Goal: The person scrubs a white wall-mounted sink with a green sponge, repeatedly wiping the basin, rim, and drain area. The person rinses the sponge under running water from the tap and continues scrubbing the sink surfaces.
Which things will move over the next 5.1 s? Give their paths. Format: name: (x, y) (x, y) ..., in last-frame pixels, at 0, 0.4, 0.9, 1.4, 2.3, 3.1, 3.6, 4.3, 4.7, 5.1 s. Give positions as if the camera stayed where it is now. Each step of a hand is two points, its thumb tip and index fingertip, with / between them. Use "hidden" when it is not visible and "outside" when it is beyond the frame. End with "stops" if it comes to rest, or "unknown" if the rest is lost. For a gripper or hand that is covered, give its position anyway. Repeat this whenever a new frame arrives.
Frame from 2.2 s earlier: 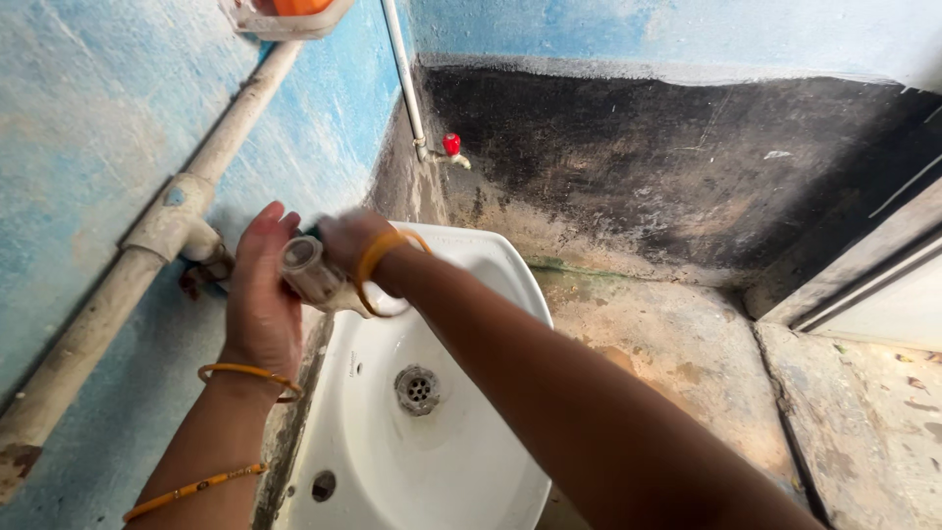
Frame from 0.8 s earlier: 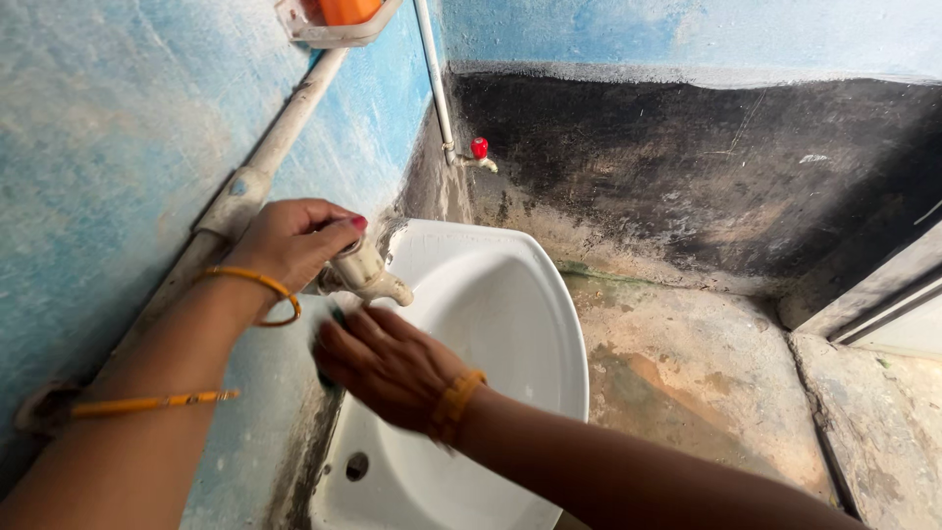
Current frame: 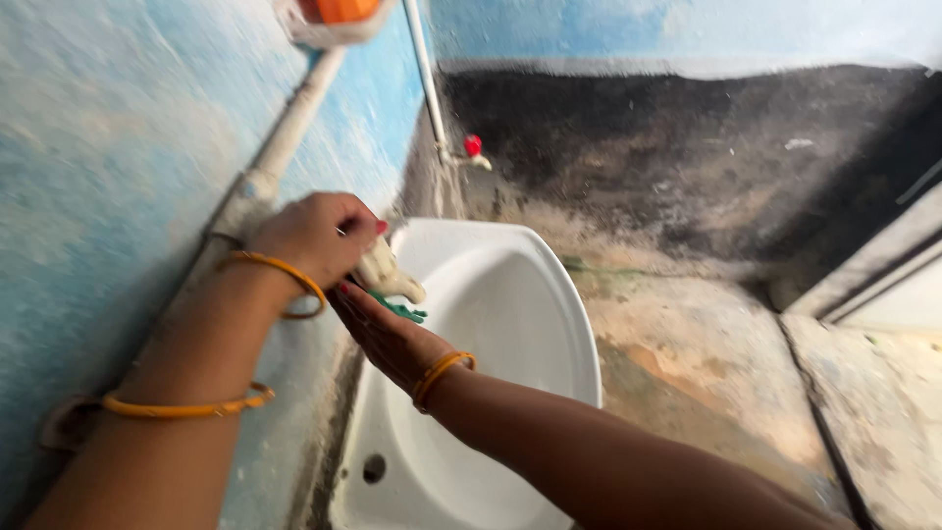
green scrubbing sponge: (399, 309) (404, 301) (412, 288) (465, 326) (419, 259) (523, 249) (520, 246) (527, 243) (486, 254) (549, 264)
left hand: (377, 234)/(367, 237) (393, 220)/(380, 229) (404, 235)/(415, 228) (409, 257)/(342, 212) (401, 356)/(384, 305) (416, 344)/(399, 299) (415, 319)/(402, 276) (441, 312)/(423, 242) (469, 304)/(466, 230) (498, 298)/(520, 260)
right hand: (377, 344)/(335, 319) (405, 332)/(367, 305) (416, 305)/(417, 269) (469, 320)/(469, 331) (407, 302)/(421, 254) (477, 269)/(506, 237) (485, 276)/(511, 242) (482, 273)/(509, 232) (480, 265)/(491, 223) (515, 312)/(542, 261)

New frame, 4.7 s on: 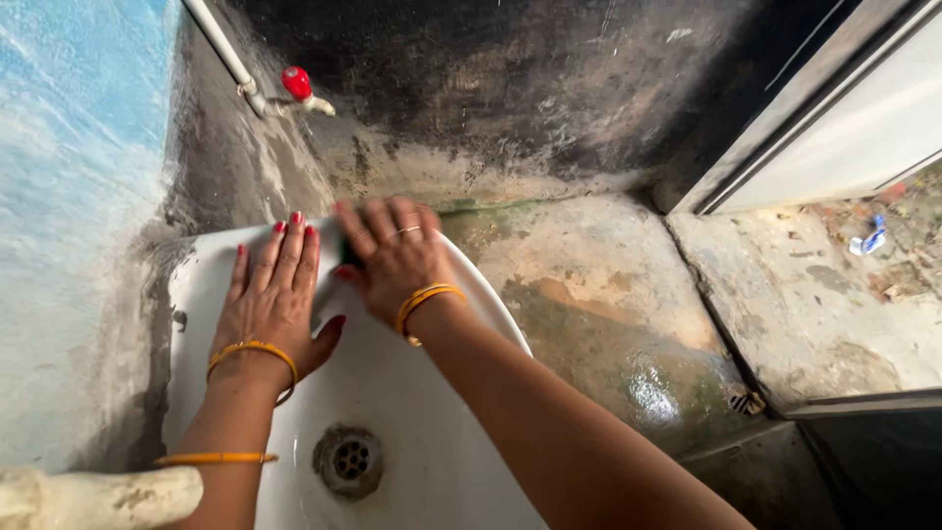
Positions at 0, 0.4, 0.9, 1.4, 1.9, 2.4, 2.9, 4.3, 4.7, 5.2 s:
green scrubbing sponge: (353, 252) (448, 246) (460, 288) (453, 256) (319, 260) (375, 249) (263, 261) (326, 267) (352, 259) (284, 293)
left hand: (344, 328)/(314, 222) (390, 298)/(409, 242) (380, 340)/(342, 227) (349, 350)/(336, 247) (305, 345)/(254, 287) (300, 394)/(232, 326) (322, 420)/(210, 345) (304, 418)/(199, 356) (292, 420)/(205, 353) (189, 419)/(197, 355)
right hand: (349, 270)/(350, 204) (414, 321)/(437, 244) (422, 367)/(457, 283) (429, 322)/(440, 246) (307, 337)/(295, 259) (311, 300)/(345, 226) (248, 341)/(239, 289) (275, 334)/(292, 274) (286, 294)/(334, 235) (188, 378)/(205, 339)

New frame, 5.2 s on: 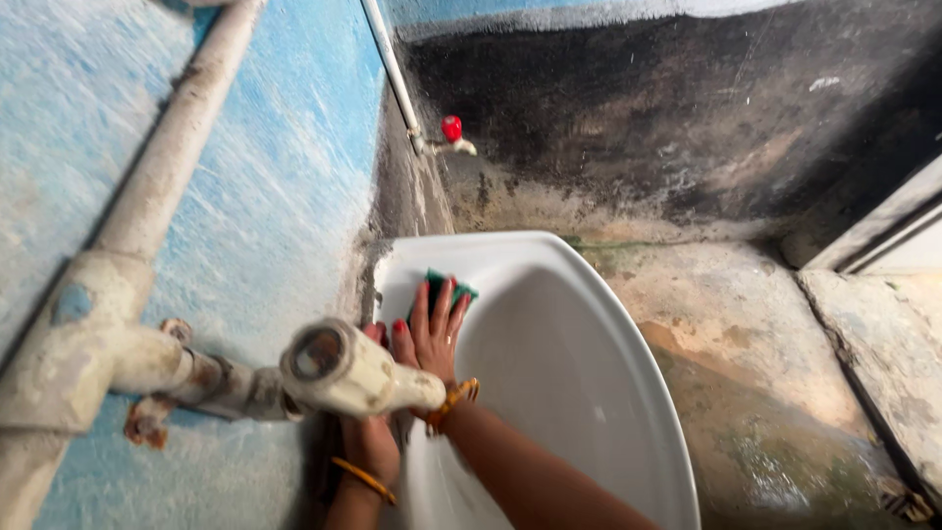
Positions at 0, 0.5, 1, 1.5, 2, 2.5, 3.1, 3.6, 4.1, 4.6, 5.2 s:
green scrubbing sponge: (447, 289) (402, 395) (403, 503) outside outside outside outside outside outside outside outside
left hand: (375, 378)/(370, 335) (386, 438)/(373, 384) (448, 469)/(418, 423) (458, 479)/(442, 439) (475, 490)/(442, 447) outside/(466, 512) outside/(442, 519) outside/(437, 527) outside outside/(472, 527) outside
right hand: (370, 349)/(394, 317) (375, 495)/(372, 421) outside outside outside outside outside outside outside outside outside

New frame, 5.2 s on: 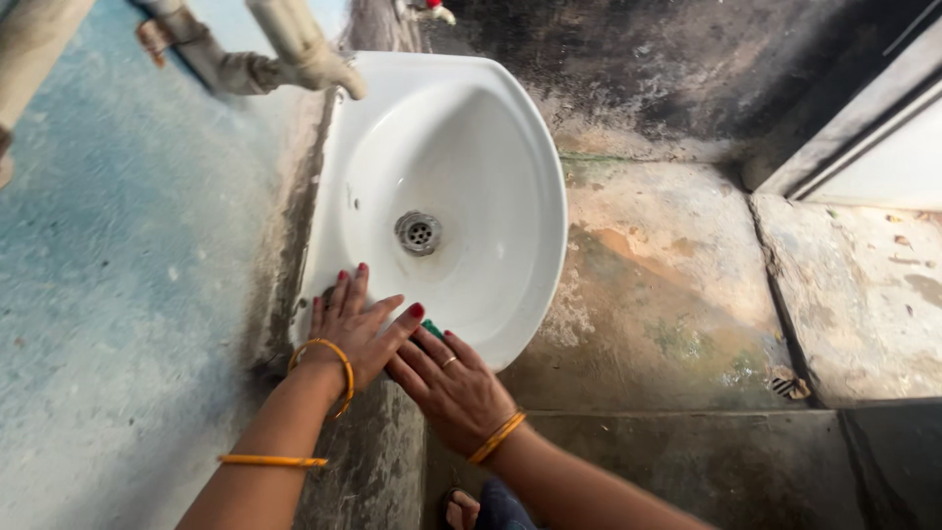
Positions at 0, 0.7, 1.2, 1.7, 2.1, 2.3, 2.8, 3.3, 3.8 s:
green scrubbing sponge: (430, 328) (481, 332) (532, 255) (544, 199) (552, 238) (526, 151) (518, 147) (496, 89) (438, 79)
left hand: (424, 320)/(398, 293) (434, 330)/(407, 315) (513, 278)/(522, 279) (508, 153)/(531, 174) (503, 125)/(494, 153) (505, 79)/(508, 109) (484, 48)/(489, 116) (420, 128)/(391, 88) (400, 151)/(397, 95)
right hand: (424, 395)/(392, 354) (470, 367)/(461, 339) (528, 276)/(538, 238) (527, 207)/(546, 206) (525, 250)/(555, 234) (509, 156)/(524, 160) (500, 181)/(537, 139) (474, 122)/(514, 76) (446, 131)/(448, 83)

